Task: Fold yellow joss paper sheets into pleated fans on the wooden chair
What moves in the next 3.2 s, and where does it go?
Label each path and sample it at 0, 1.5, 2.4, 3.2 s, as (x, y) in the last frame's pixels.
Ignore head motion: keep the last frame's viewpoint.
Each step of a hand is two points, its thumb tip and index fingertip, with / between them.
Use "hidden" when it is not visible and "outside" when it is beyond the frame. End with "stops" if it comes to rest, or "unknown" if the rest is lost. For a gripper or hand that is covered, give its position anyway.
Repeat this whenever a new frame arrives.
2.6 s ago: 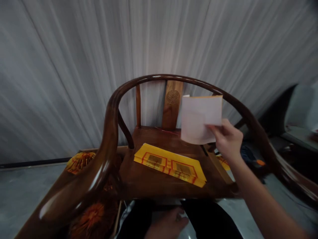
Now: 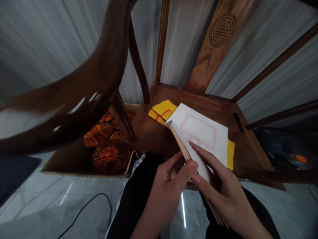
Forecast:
right hand: (191, 174)/(192, 144) (191, 168)/(189, 144) stops

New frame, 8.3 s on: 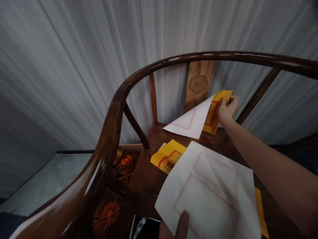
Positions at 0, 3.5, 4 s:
bundle of yellow joss paper sheets with white backs: hidden (209, 199) (210, 217)

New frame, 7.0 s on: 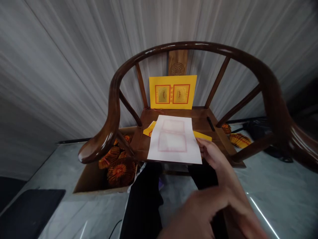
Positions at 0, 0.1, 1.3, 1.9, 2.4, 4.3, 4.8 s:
bundle of yellow joss paper sheets with white backs: (173, 138) (174, 138) (172, 136) (172, 136) (172, 136) (151, 134) (175, 136)
left hand: outside/(262, 237) (236, 212)/(232, 208) (188, 153)/(190, 151) (189, 159)/(188, 151) (188, 159)/(188, 151) (181, 97)/(187, 98) (180, 117)/(189, 118)
right hand: (195, 139)/(195, 141) (197, 139)/(195, 140) (183, 159)/(184, 148) (183, 162)/(184, 147) (184, 162)/(185, 148) (190, 158)/(189, 151) (190, 149)/(188, 149)

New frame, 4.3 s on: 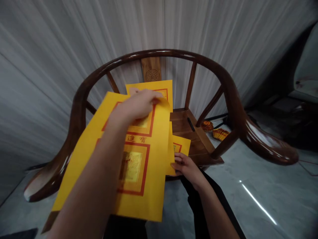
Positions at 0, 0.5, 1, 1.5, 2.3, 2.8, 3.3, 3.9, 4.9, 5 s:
bundle of yellow joss paper sheets with white backs: (127, 146) (157, 143) (155, 138) (153, 141) (162, 140) (165, 153) (164, 154) (158, 148) (158, 139) (157, 140)
left hand: (154, 104)/(161, 104) (161, 122)/(170, 122) (153, 126)/(149, 116) (136, 158)/(130, 153) (156, 161)/(145, 158) (137, 152)/(126, 145) (128, 168)/(125, 152) (117, 167)/(108, 151) (125, 157)/(124, 153) (124, 156)/(124, 153)
right hand: (170, 165)/(171, 157) (170, 155)/(170, 154) (172, 154)/(174, 150) (172, 154)/(177, 151) (170, 153)/(177, 146) (187, 168)/(188, 156) unknown

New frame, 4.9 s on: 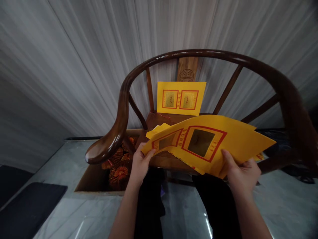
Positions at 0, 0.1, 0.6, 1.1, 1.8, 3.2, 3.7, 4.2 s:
bundle of yellow joss paper sheets with white backs: (188, 139) (186, 140) (175, 139) (177, 146) (179, 136) (184, 143) (186, 144) (187, 142)
left hand: (153, 148)/(151, 145) (152, 148)/(150, 145) (146, 146)/(142, 141) (147, 152)/(144, 148) (147, 146)/(143, 142) (155, 145)/(153, 142) (155, 147)/(153, 145) (157, 146)/(152, 145)
right hand: (223, 149)/(230, 147) (222, 148)/(230, 147) (197, 164)/(202, 157) (191, 163)/(189, 163) (215, 142)/(213, 143) (214, 151)/(216, 147) (215, 150)/(218, 146) (215, 149)/(217, 145)

